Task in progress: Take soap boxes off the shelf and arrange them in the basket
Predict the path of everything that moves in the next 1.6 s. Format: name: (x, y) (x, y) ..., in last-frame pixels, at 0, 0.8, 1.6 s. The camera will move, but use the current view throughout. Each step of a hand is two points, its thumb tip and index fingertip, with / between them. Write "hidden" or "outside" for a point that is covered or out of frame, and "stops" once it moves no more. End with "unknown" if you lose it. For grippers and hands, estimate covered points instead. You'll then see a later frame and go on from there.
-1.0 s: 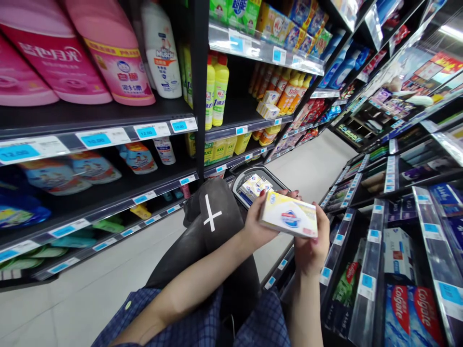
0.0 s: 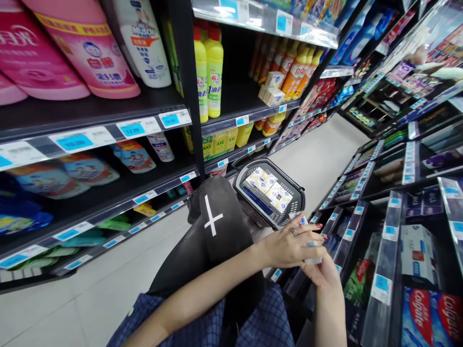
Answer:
white and yellow soap box: (311, 250) (288, 190) (280, 189)
left hand: (313, 261)/(328, 257) (271, 236)/(267, 226) (271, 231)/(266, 226)

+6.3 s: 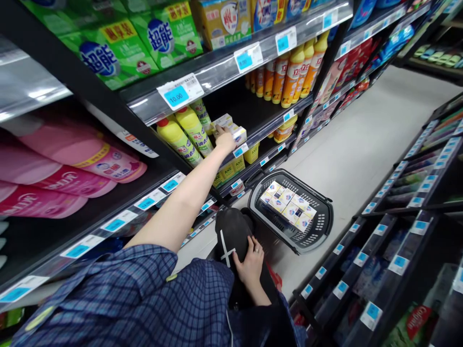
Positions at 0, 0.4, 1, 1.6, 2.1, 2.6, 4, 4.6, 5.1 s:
white and yellow soap box: (238, 135) (237, 131) (240, 267) outside outside outside (323, 280) (300, 223) (303, 229)
white and yellow soap box: (239, 142) (239, 138) (251, 269) (224, 330) outside outside (235, 278) (237, 247) (238, 245)
left hand: (236, 147)/(223, 127) (236, 143)/(226, 123) (239, 255)/(250, 223) outside outside/(193, 317) (168, 330)/(219, 292) (223, 286)/(229, 259) (226, 250)/(234, 234) (225, 247)/(236, 233)
right hand: (235, 251)/(248, 237) (236, 250)/(248, 237) (257, 285)/(271, 228) outside/(205, 333) outside/(224, 295) outside/(211, 339) (322, 268)/(323, 265) (301, 230)/(303, 219) (310, 229)/(301, 233)

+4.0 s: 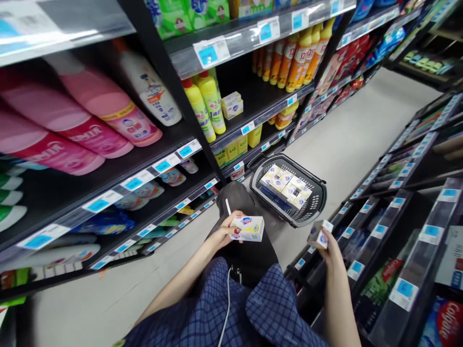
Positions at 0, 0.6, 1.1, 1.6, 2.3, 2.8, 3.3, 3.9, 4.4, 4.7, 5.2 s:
white and yellow soap box: (320, 234) (298, 200) (301, 203) (301, 202) (298, 200) (297, 199) (300, 202) stops
white and yellow soap box: (247, 228) (247, 209) (248, 206) (247, 208) (247, 208) (248, 208) (250, 206) (271, 215) (257, 232) (252, 231) (235, 245)
left hand: (239, 233)/(242, 216) (238, 209)/(243, 200) (238, 205)/(245, 199) (237, 207)/(244, 201) (237, 208)/(244, 201) (238, 206)/(244, 201) (243, 213)/(247, 201) (263, 235)/(263, 200) (248, 238)/(244, 214) (240, 221)/(244, 225) (223, 235)/(245, 239)
right hand: (319, 228)/(319, 228) (298, 207)/(301, 198) (307, 203)/(299, 208) (301, 206)/(303, 205) (299, 210)/(302, 200) (297, 208)/(300, 199) (310, 210)/(316, 203) (281, 238)/(294, 201) (272, 241)/(273, 219) (266, 226)/(264, 225) (247, 266)/(252, 228)

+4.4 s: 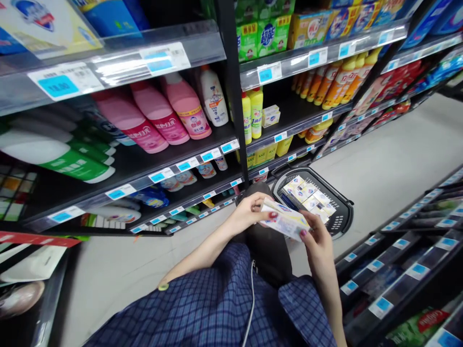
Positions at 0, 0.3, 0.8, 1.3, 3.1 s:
white and yellow soap box: (284, 220) (278, 222) (261, 229) (269, 244) hidden
left hand: (278, 220)/(274, 204) (271, 207)/(270, 216) (250, 220)/(268, 230) (262, 239)/(276, 245) (272, 213)/(272, 201)
right hand: (298, 228)/(299, 214) (292, 218)/(287, 221) (273, 243)/(280, 217) (272, 250)/(264, 233) unknown

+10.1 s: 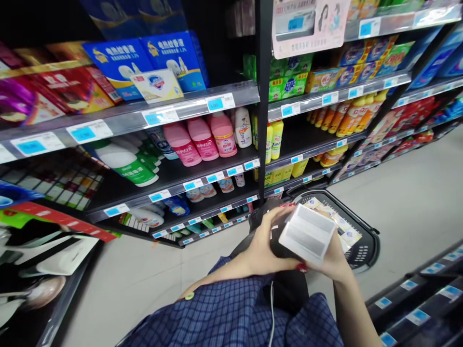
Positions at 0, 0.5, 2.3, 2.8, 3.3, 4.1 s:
white and yellow soap box: (313, 225) (290, 233) (290, 211) (290, 212) (295, 225) (321, 200)
white and yellow soap box: (303, 244) (290, 262) (290, 228) (290, 228) (285, 223) (280, 217)
left hand: (304, 268)/(287, 208) (293, 254)/(279, 219) (302, 248)/(279, 203) (301, 247)/(278, 203) unknown
right hand: (292, 255)/(306, 212) (277, 260)/(296, 204) unknown

